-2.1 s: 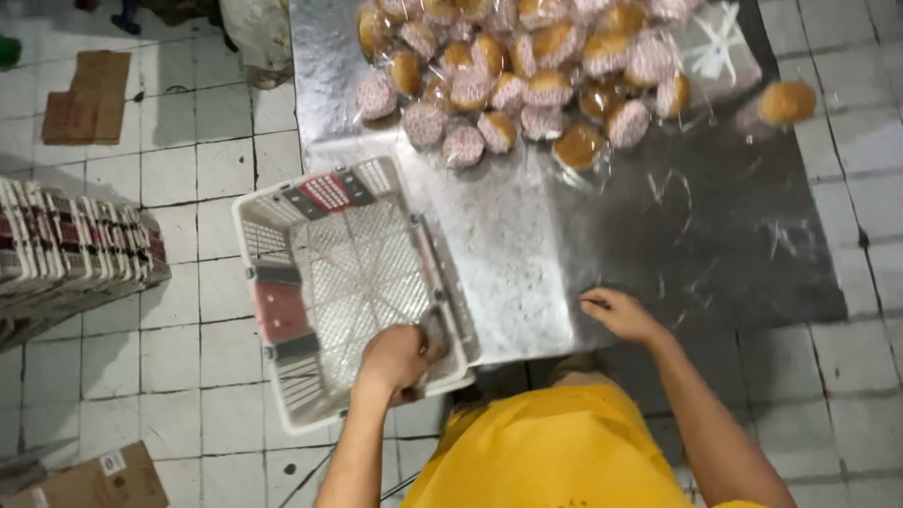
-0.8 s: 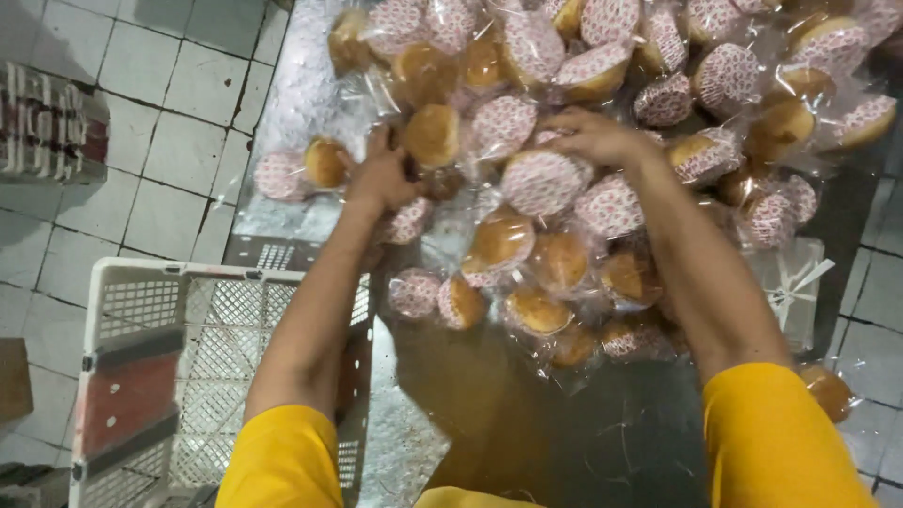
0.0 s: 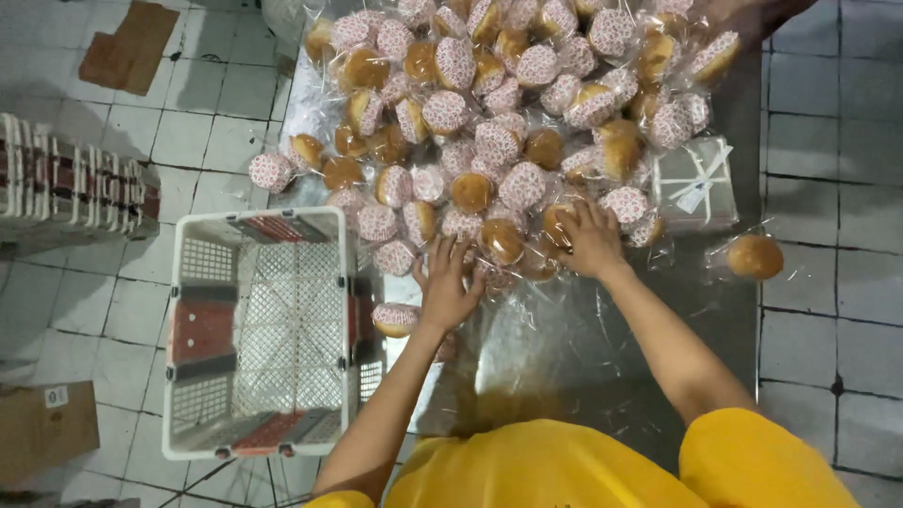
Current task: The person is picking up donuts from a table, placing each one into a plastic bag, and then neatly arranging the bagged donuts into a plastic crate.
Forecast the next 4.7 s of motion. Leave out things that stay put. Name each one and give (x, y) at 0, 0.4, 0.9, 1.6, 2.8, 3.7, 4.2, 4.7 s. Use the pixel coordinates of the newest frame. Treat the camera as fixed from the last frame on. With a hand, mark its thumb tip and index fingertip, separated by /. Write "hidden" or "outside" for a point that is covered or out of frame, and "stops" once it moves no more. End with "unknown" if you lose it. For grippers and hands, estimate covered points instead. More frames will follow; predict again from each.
donut in patterned liner: (563, 224) (560, 233) (482, 409) outside (469, 462) (505, 428) (502, 407) (423, 392)
left hand: (481, 275)/(469, 240) (521, 432)/(521, 396) (473, 426)/(471, 389) outside/(442, 464) (464, 462)/(459, 407) (479, 390)/(480, 387) (480, 410)/(480, 402) (415, 401)/(383, 385)
right hand: (559, 257)/(558, 216) (553, 247)/(555, 216) (531, 392)/(483, 387) (477, 460)/(479, 461) (597, 451)/(588, 429) (538, 392)/(546, 395) (510, 421)/(519, 408) (405, 357)/(405, 323)

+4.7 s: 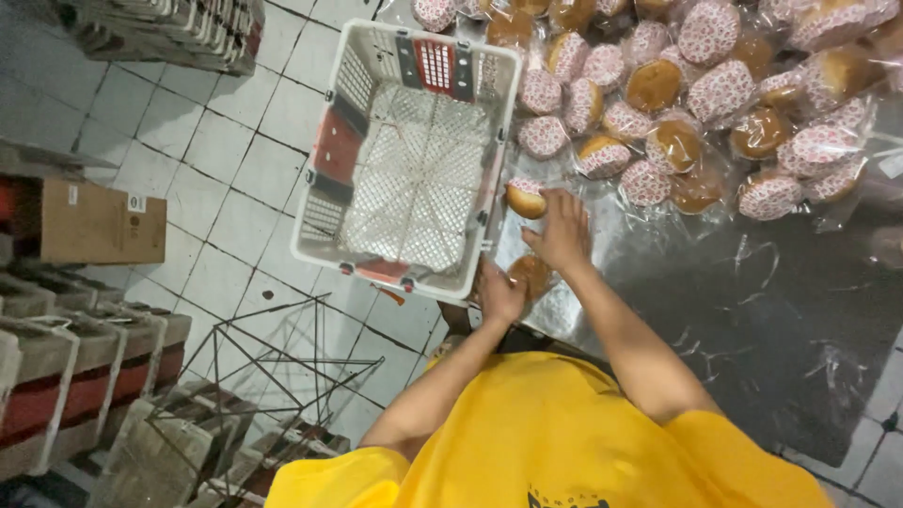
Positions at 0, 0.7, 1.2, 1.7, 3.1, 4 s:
donut in patterned liner: (526, 198) (619, 229) (678, 278) (687, 270) (713, 270) (632, 294)
left hand: (524, 279)/(491, 257) (552, 206)/(519, 189) (526, 166)/(518, 167) (616, 207)/(602, 214) (640, 230)/(647, 232) (627, 257)/(633, 251)
right hand: (529, 233)/(542, 198) (633, 218)/(630, 209) (710, 273)/(683, 262) (727, 252)/(677, 235) (722, 261)/(671, 242) (660, 266)/(622, 281)

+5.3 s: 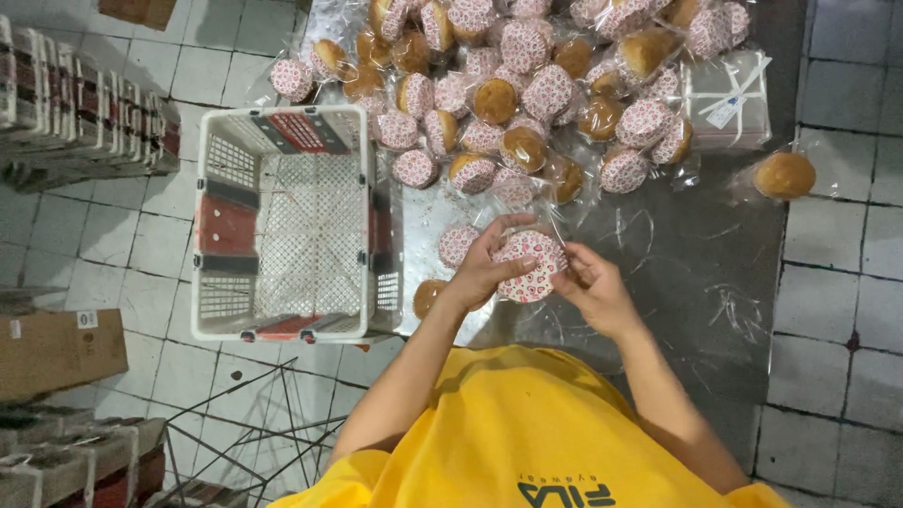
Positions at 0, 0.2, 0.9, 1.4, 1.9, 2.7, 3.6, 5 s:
donut in patterned liner: (529, 265) (534, 287) (479, 282) (535, 248) (533, 308) (537, 305) (280, 165) (267, 163)
donut in patterned liner: (459, 246) (459, 246) (459, 246) (459, 246) (459, 246) (459, 246) (468, 246) (465, 280)
left hand: (535, 267)/(529, 218) (543, 285)/(533, 211) (482, 261)/(500, 224) (536, 269)/(502, 203) (504, 242)/(507, 246) (514, 308)/(512, 299) (268, 177)/(286, 175) (472, 297)/(470, 186)
right hand: (551, 276)/(557, 246) (554, 225)/(555, 217) (660, 268)/(658, 262) (535, 260)/(558, 234) (591, 253)/(599, 255) (549, 310)/(551, 312) (462, 244)/(494, 229) (495, 191)/(495, 189)

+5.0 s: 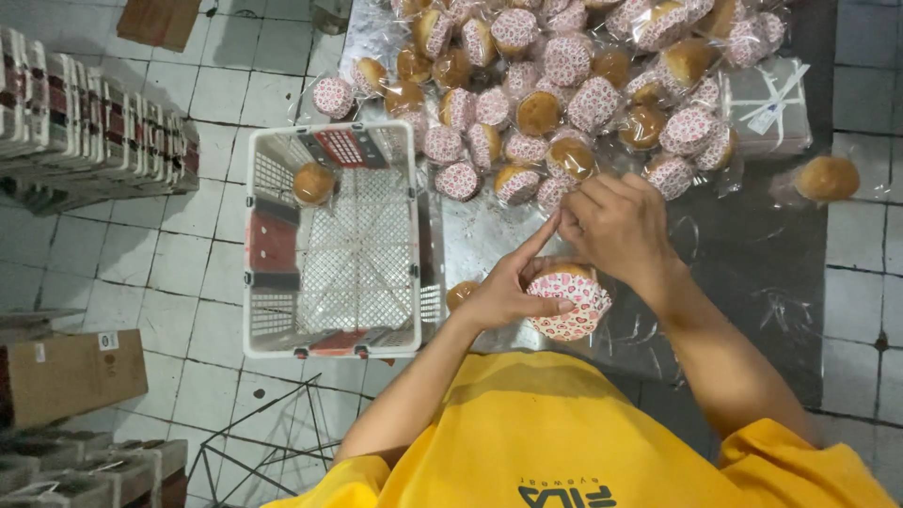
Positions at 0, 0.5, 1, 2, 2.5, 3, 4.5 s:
donut in patterned liner: (463, 296) (463, 296) (463, 296) (463, 296) (463, 296) (421, 218) (387, 176)
donut in patterned liner: (567, 301) (557, 283) (611, 275) (552, 301) (417, 273) (357, 176) (349, 178)
left hand: (569, 316)/(559, 206) (562, 289)/(547, 237) (610, 259)/(572, 220) (533, 307)/(526, 298) (419, 267)/(400, 254) (363, 170)/(350, 155) (483, 267)/(466, 246)
right hand: (572, 210)/(575, 208) (660, 310)/(651, 290) (609, 287)/(603, 246) (571, 298)/(571, 307) (478, 276)/(485, 251) (404, 243)/(424, 194) (423, 175)/(439, 120)

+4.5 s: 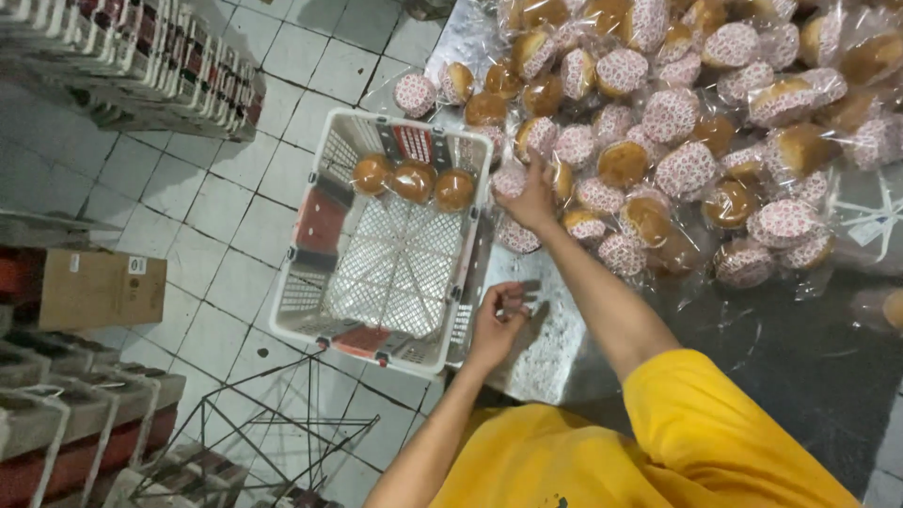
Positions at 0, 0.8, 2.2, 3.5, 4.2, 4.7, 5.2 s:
donut in patterned liner: (511, 181) (671, 373) (622, 397) (597, 370) (604, 377) (559, 355) (491, 318)
donut in patterned liner: hidden hidden hidden (690, 304) (690, 304) (690, 304) (650, 293)
left hand: (530, 312)/(516, 285) (587, 361)/(652, 328) (618, 426)/(630, 328) (595, 380)/(579, 289) (578, 297)/(588, 302) (533, 346)/(534, 349) (451, 312)/(482, 302)
right hand: (492, 203)/(524, 151) (665, 397)/(681, 322) (644, 418)/(632, 370) (672, 376)/(677, 347) (647, 330)/(647, 322) (573, 362)/(574, 364) (618, 306)/(659, 273)

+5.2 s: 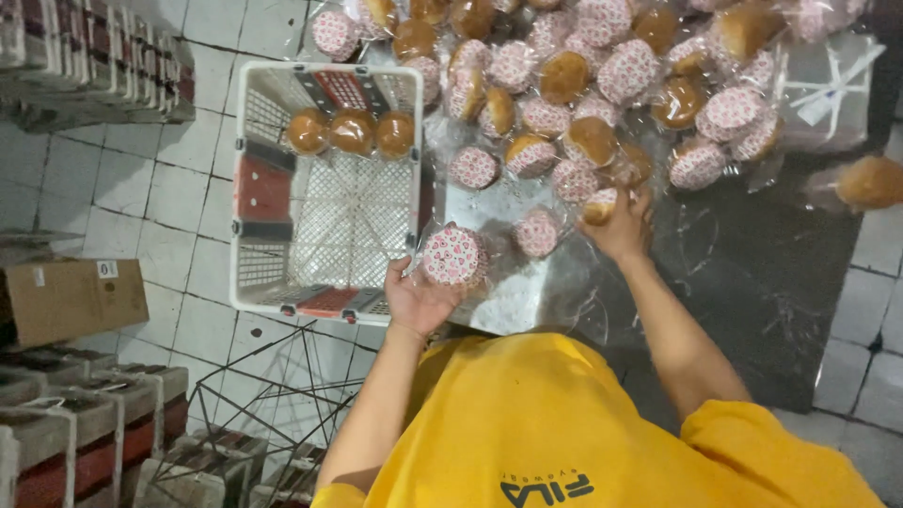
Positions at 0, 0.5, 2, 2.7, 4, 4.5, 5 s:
white plastic crate: (329, 192) (329, 192) (329, 192) (329, 192) (329, 192) (329, 192) (349, 184)
donut in patterned liner: (451, 257) (312, 180) (305, 175) stops
donut in patterned liner: (602, 206) (383, 192) (348, 176) stops
donut in patterned liner: (536, 233) hidden (465, 227) (393, 179) stops
donut in patterned liner: (474, 167) (474, 167) (474, 167) (474, 167) (566, 247) (493, 266) (311, 226)
left hand: (411, 257)/(441, 242) (330, 189)/(303, 166) (444, 234)/(441, 199) (383, 206)/(375, 187) (530, 235)/(510, 229) (473, 296)/(475, 259) (332, 290)/(324, 289)
right hand: (583, 226)/(620, 187) (433, 235)/(440, 160) (444, 259)/(450, 183) (385, 181)/(390, 148) (595, 250)/(579, 240) (489, 304)/(470, 238) (310, 252)/(304, 210)

